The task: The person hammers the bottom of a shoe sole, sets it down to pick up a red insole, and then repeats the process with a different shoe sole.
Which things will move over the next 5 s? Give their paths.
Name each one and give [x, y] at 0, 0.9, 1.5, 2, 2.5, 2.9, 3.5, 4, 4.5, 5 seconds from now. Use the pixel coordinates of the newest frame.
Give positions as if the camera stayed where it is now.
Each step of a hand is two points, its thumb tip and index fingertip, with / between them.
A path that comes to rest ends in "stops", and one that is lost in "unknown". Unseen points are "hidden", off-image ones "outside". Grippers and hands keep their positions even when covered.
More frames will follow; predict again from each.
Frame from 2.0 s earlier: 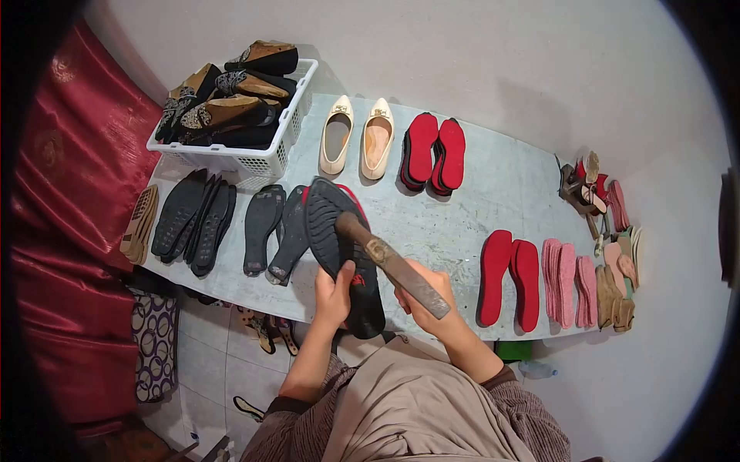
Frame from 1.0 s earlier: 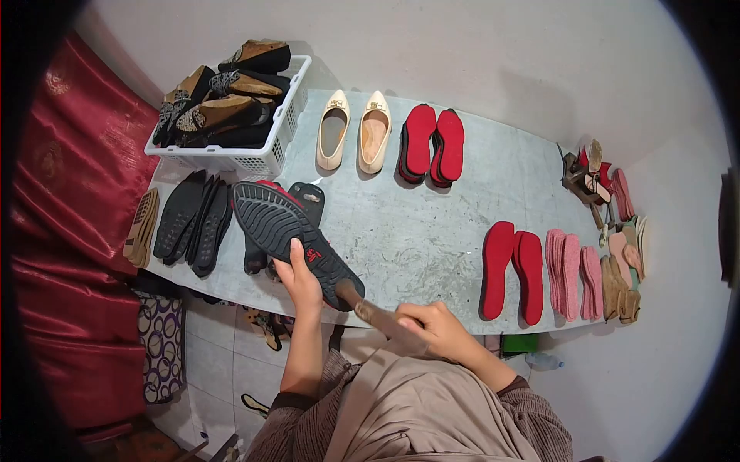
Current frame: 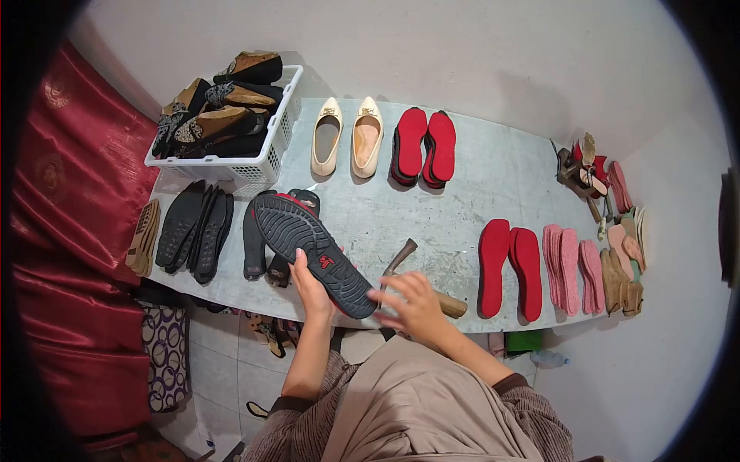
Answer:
black sole with red insole attached: [312, 252] [343, 270] [367, 264] [395, 198] [411, 143] [409, 144] [408, 148] [412, 138] stops
red insole: [526, 273] [526, 273] [526, 273] [526, 273] [526, 273] [526, 273] [526, 273] [527, 268] [541, 261] [465, 239]
left hand: [296, 249]/[319, 242] [315, 242]/[313, 230] [336, 249]/[331, 231] [371, 162]/[362, 138] [419, 112]/[421, 95] [419, 119]/[422, 104] [419, 120]/[427, 103] [434, 204]/[435, 187] [363, 273]/[359, 257] [313, 281]/[308, 274]
right hand: [383, 310]/[378, 285] [387, 323]/[371, 313] [410, 321]/[400, 292] [430, 235]/[435, 218] [416, 170]/[422, 166] [415, 166]/[422, 167] [418, 202]/[424, 190] [523, 267]/[548, 254] [534, 280]/[555, 277] [454, 262]/[461, 231]

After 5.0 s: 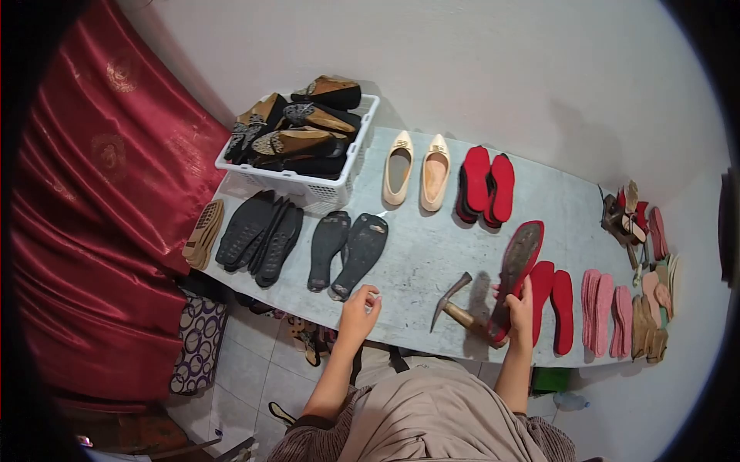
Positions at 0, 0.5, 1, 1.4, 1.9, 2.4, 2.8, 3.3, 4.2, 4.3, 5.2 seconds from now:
red insole: [516, 277] [432, 272] [398, 282] [381, 270] [359, 264] [388, 269] [441, 251] [474, 240] [510, 248] [507, 249] [488, 238]
black ribbed rubber sole: [244, 229] [244, 229] [248, 225] [239, 215] [321, 231] [360, 262] [400, 267] [467, 276] [505, 274] [504, 276] [493, 268]
left hand: [381, 300]/[377, 293] [247, 267]/[246, 262] [247, 241]/[243, 229] [219, 227]/[228, 219] [281, 240]/[297, 232] [326, 280]/[327, 251] [372, 292]/[372, 259] [451, 302]/[444, 267] [482, 316]/[474, 282] [480, 315]/[474, 281] [474, 312]/[471, 304]
right hand: [505, 297]/[514, 270] [418, 265]/[419, 256] [378, 277]/[380, 268] [361, 262]/[362, 254] [360, 255]/[342, 245] [375, 267]/[362, 252] [418, 270]/[392, 257] [484, 272]/[462, 267] [526, 260]/[505, 258] [527, 260]/[505, 258] [496, 265]/[488, 263]

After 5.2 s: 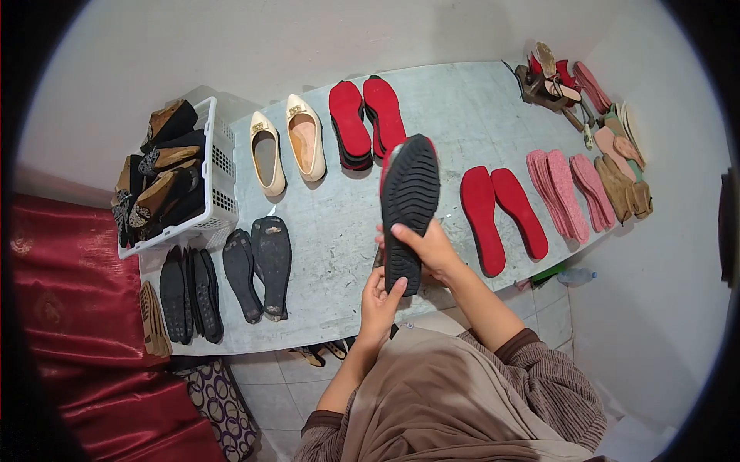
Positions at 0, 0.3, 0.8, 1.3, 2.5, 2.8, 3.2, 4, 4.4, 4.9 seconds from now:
wooden-handled cobbler's hammer: [379, 256] [379, 256] [379, 256] [400, 272] [349, 279] [355, 284] [359, 294] [361, 322] [364, 298] [374, 278]
red insole: [385, 181] [348, 199] [311, 235] [275, 261] [263, 273] [254, 274] [258, 273] [244, 287] [264, 282] [283, 271]
black ribbed rubber sole: [407, 214] [383, 234] [356, 258] [319, 276] [307, 286] [300, 287] [308, 286] [289, 293] [312, 290] [327, 279]
left hand: [404, 279]/[398, 270] [372, 273]/[360, 255] [331, 236]/[341, 231] [291, 258]/[296, 252] [277, 271]/[283, 265] [272, 273]/[274, 265] [274, 271]/[276, 262] [255, 282]/[263, 272] [269, 275]/[294, 265] [319, 279]/[324, 271]
right hand: [396, 220]/[389, 218] [376, 254]/[375, 247] [361, 282]/[365, 265] [412, 284]/[418, 266] [351, 292]/[356, 286] [359, 302]/[366, 297] [368, 307]/[371, 297] [370, 327]/[373, 316] [381, 314]/[381, 308] [384, 305]/[378, 285]

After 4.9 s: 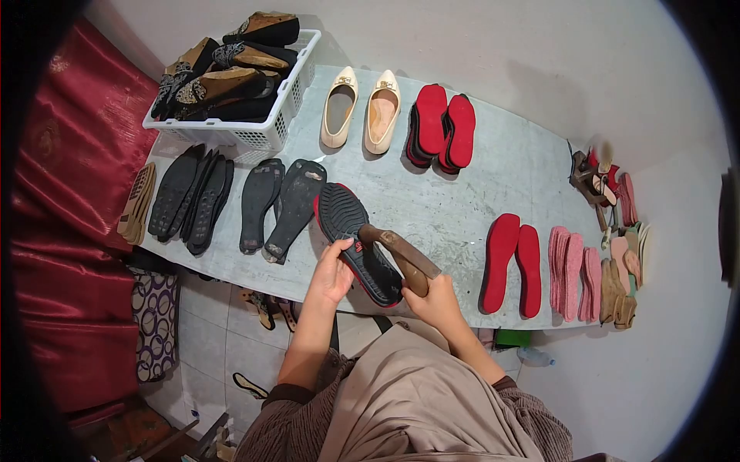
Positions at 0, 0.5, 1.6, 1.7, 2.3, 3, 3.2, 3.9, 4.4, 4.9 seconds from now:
wooden-handled cobbler's hammer: [407, 261] [398, 276] [399, 286] [399, 282] [419, 268] [397, 266] [420, 243] [404, 261] [396, 309] [411, 313]
red insole: [318, 215] [298, 204] [304, 199] [308, 200] [322, 202] [339, 202] [341, 203] [331, 205] [289, 198] [260, 204]
black ribbed rubber sole: [356, 243] [340, 235] [343, 232] [347, 236] [356, 239] [374, 247] [375, 247] [365, 248] [336, 233] [315, 232]
left hand: [349, 239]/[356, 234] [339, 235]/[337, 222] [340, 238]/[339, 225] [342, 242]/[342, 230] [355, 248]/[349, 228] [367, 247]/[381, 237] [376, 264]/[390, 246] [329, 243]/[384, 242] [295, 235]/[360, 228] [275, 237]/[333, 219]
right hand: [404, 290]/[406, 269] [401, 302]/[404, 287] [415, 315]/[413, 299] [411, 311]/[410, 296] [417, 298]/[415, 280] [411, 290]/[408, 279] [415, 265]/[414, 250] [411, 283]/[413, 276] [409, 331]/[407, 312] [429, 335]/[424, 320]

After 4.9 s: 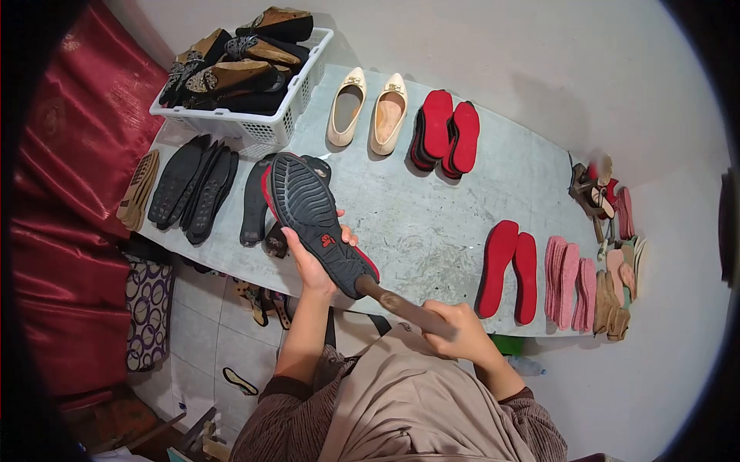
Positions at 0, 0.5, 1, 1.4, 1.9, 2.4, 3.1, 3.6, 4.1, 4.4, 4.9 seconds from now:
wooden-handled cobbler's hammer: [410, 311] [421, 268] [428, 240] [429, 236] [423, 244] [407, 243] [419, 241] [434, 246] [387, 249] [394, 275] [380, 264]
red insole: [267, 194] [326, 198] [336, 203] [333, 202] [324, 211] [323, 215] [331, 210] [350, 210] [329, 210] [316, 206] [302, 202]
black ribbed rubber sole: [320, 225] [364, 242] [373, 247] [372, 245] [365, 247] [362, 256] [368, 251] [379, 249] [362, 249] [352, 242] [339, 234]
left hand: [280, 227]/[338, 214] [318, 240]/[382, 236] [330, 245]/[395, 246] [333, 242]/[389, 231] [321, 236]/[382, 227] [344, 251]/[386, 240] [359, 236]/[373, 231] [362, 233]/[365, 224] [341, 230]/[345, 222] [329, 226]/[331, 217] [313, 223]/[307, 216]
right hand: [428, 333]/[423, 318] [415, 290]/[415, 274] [416, 257]/[417, 247] [418, 257]/[414, 244] [417, 265]/[413, 258] [405, 271]/[403, 260] [415, 273]/[415, 255] [422, 268]/[426, 256] [401, 272]/[401, 266] [398, 290]/[400, 285] [381, 289]/[390, 276]

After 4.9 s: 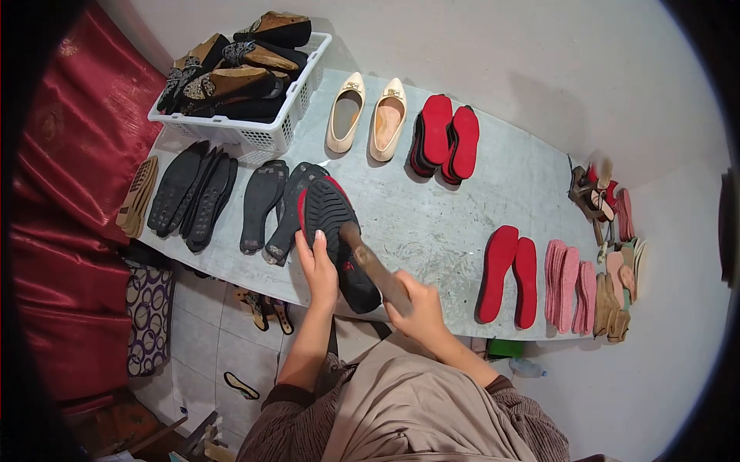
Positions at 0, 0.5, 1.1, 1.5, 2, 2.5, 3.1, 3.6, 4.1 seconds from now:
wooden-handled cobbler's hammer: [380, 274] [386, 309] [377, 292] [406, 263] [439, 271] [426, 265] stops
red insole: [302, 211] [253, 207] [277, 210] [319, 215] [289, 214] [307, 219] [315, 222] [391, 279] [461, 180]
black ribbed rubber sole: [339, 244] [302, 229] [325, 237] [358, 251] [335, 247] [349, 252] [354, 254] [401, 255] [469, 168]
left hand: [313, 232]/[307, 225] [273, 220]/[266, 215] [300, 231]/[291, 220] [335, 245]/[315, 227] [305, 230]/[305, 222] [319, 231]/[320, 225] [323, 233]/[310, 218] [339, 224]/[349, 202] [418, 147]/[418, 135]
right hand: [382, 299]/[390, 285] [393, 325]/[394, 316] [383, 311]/[387, 298] [400, 283]/[407, 268] [442, 287]/[453, 280] [418, 287]/[431, 261] [396, 314]/[383, 302] [444, 311]/[446, 290] [492, 219]/[492, 214]

